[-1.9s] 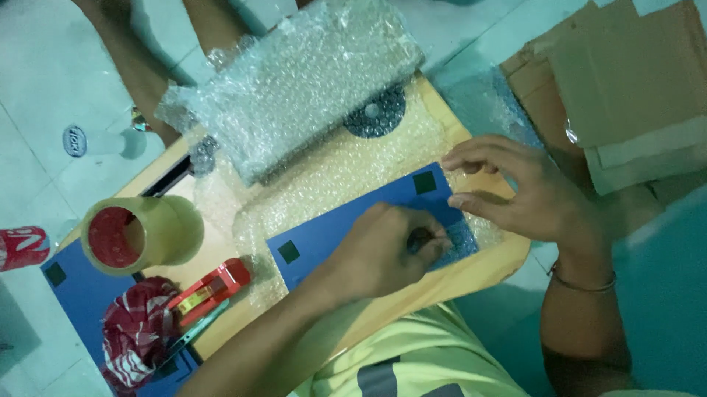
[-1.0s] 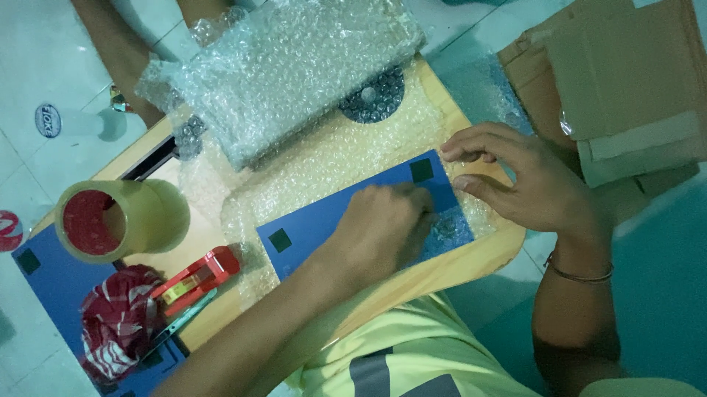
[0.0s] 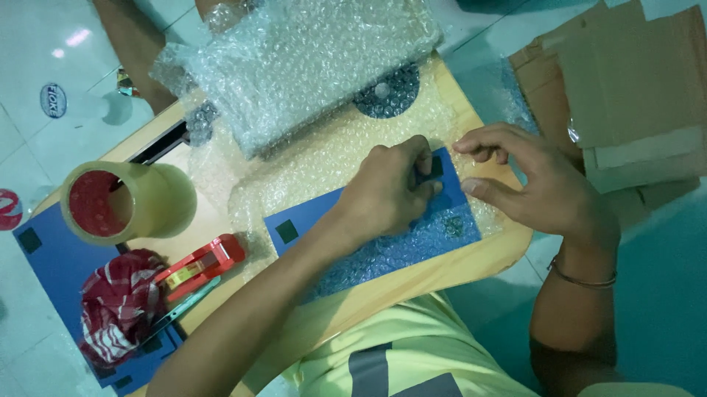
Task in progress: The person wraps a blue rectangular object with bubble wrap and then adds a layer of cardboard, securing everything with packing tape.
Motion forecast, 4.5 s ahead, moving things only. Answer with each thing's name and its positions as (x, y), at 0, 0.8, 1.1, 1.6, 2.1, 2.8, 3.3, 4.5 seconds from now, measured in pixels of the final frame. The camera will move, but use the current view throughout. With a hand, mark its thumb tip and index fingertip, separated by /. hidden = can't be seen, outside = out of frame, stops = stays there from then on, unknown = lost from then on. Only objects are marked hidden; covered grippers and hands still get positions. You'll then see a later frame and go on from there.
blue rectangular board with light-blue reverse side: (372, 224) (361, 217) (369, 218) (326, 241) (353, 236) (374, 239) (357, 249) (366, 253)
clear bubble wrap sheet: (338, 168) (336, 164) (344, 164) (298, 187) (308, 193) (324, 193) (321, 198) (331, 202)
left hand: (436, 187)/(423, 176) (275, 321)/(258, 302) (174, 395)/(142, 365) (268, 377)/(255, 351) (300, 327)/(252, 281) (308, 325)/(260, 290) (300, 342)/(302, 322) (310, 376)/(291, 328)
right hand: (466, 186)/(458, 148) (423, 211)/(431, 135) (433, 218)/(439, 123) (329, 311)/(304, 234) (381, 292)/(358, 204) (424, 290)/(398, 208) (461, 280)/(445, 257) (481, 296)/(478, 255)

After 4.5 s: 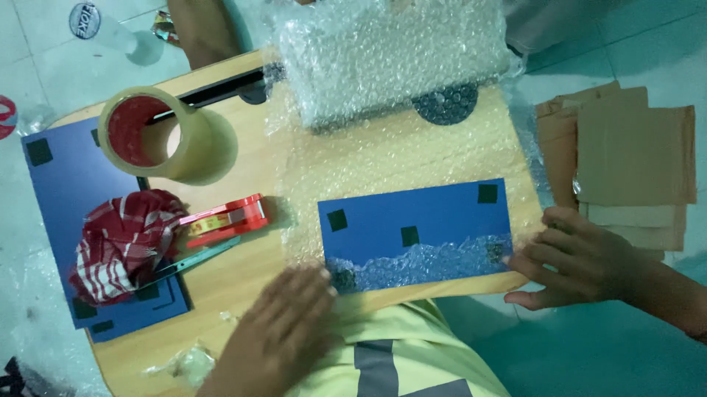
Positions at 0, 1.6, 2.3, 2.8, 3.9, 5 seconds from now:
blue rectangular board with light-blue reverse side: (415, 237) (411, 190) (410, 181) (419, 193) stops
clear bubble wrap sheet: (403, 180) (393, 153) (404, 162) (414, 172) (418, 191) (416, 190)
left hand: (340, 343)/(337, 291) (309, 207)/(333, 189) (335, 137)/(335, 128) (350, 163)/(362, 92) (344, 190)/(351, 170) (342, 231)/(332, 219)

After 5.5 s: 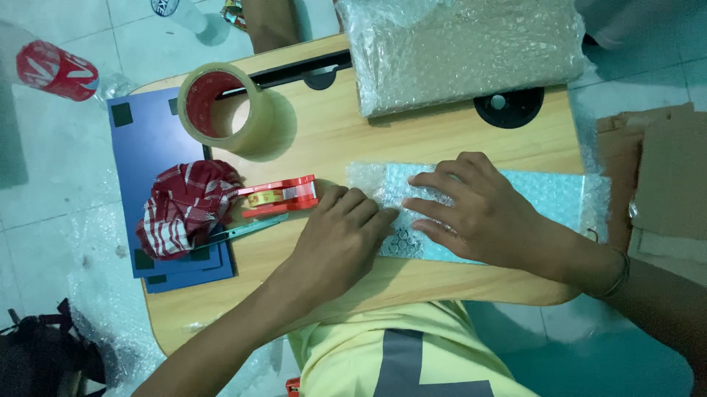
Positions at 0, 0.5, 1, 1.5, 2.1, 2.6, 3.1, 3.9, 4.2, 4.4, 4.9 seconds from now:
small piece of clear tape: hidden hidden (269, 289) (262, 292) hidden hidden (395, 208) (401, 214) (398, 218) (404, 218) (409, 214)
left hand: (386, 227)/(395, 210) (326, 261)/(338, 249) (249, 324)/(264, 303) (236, 333)/(263, 299) (360, 250)/(359, 254) (367, 229)/(381, 226) (386, 218)/(392, 210) (384, 220)/(397, 220) (389, 218)/(386, 223) (365, 199)/(367, 206) (361, 213)/(415, 223)
right hand: (413, 223)/(404, 203) (415, 226)/(409, 205) (417, 224)/(410, 204) (412, 226)/(411, 203) (396, 219)/(397, 215) (399, 220)/(396, 209) (398, 213)/(399, 204) (403, 211)/(408, 205) (409, 214)/(409, 215) (414, 225)/(411, 222) (409, 205)/(413, 207)

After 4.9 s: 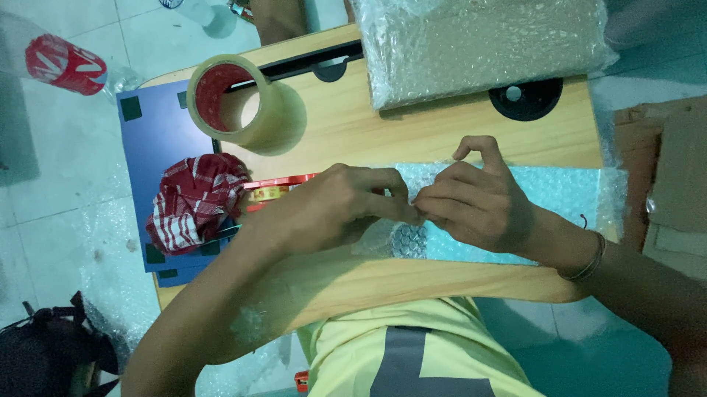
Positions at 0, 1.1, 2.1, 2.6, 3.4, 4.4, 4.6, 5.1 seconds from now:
blue rectangular board with light-blue reverse side: (496, 215) (498, 215) (493, 219) (490, 221) (480, 225) stops
clear bubble wrap sheet: (492, 215) (494, 214) (487, 219) (484, 221) (474, 225) stops
small piece of clear tape: (413, 210) (413, 192) (411, 173) (410, 175) (397, 182) (396, 176) (396, 177) (396, 182)
left hand: (365, 208)/(419, 218) (408, 240)/(403, 205) (404, 197)/(409, 184) (400, 192)/(405, 186) (394, 194)/(395, 195) (401, 195)/(403, 196) (399, 193)/(394, 203) (402, 198)/(392, 210)
right hand: (413, 200)/(418, 203) (423, 191)/(419, 175) (413, 195)/(425, 180) (412, 188)/(421, 178) (408, 177)/(422, 167) (407, 182)/(406, 170) (410, 177)/(408, 167) (402, 182)/(430, 173)

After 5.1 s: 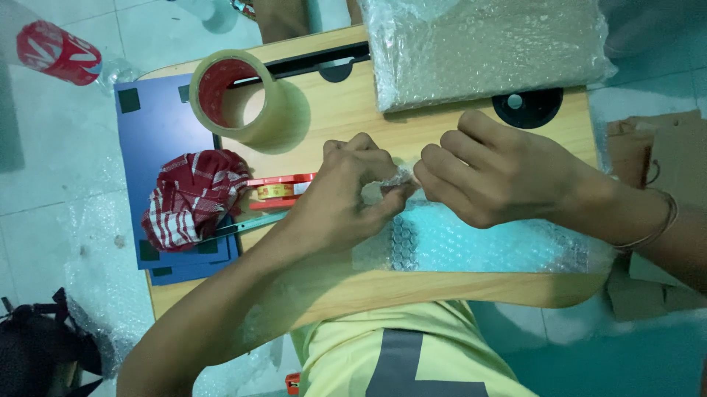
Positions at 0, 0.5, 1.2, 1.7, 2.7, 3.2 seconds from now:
small piece of clear tape: (407, 174) (403, 163) (397, 170) (405, 164) (430, 157) (437, 156)
left hand: (412, 191)/(401, 203) (408, 182)/(399, 196) (410, 189)/(393, 207) (416, 183)/(414, 190) (420, 167)/(422, 157) (422, 169)/(423, 162)
right hand: (415, 174)/(442, 167) (416, 157)/(432, 154) (404, 181)/(419, 161) (419, 149)/(425, 148) (446, 136)/(439, 148) (462, 126)/(447, 140)

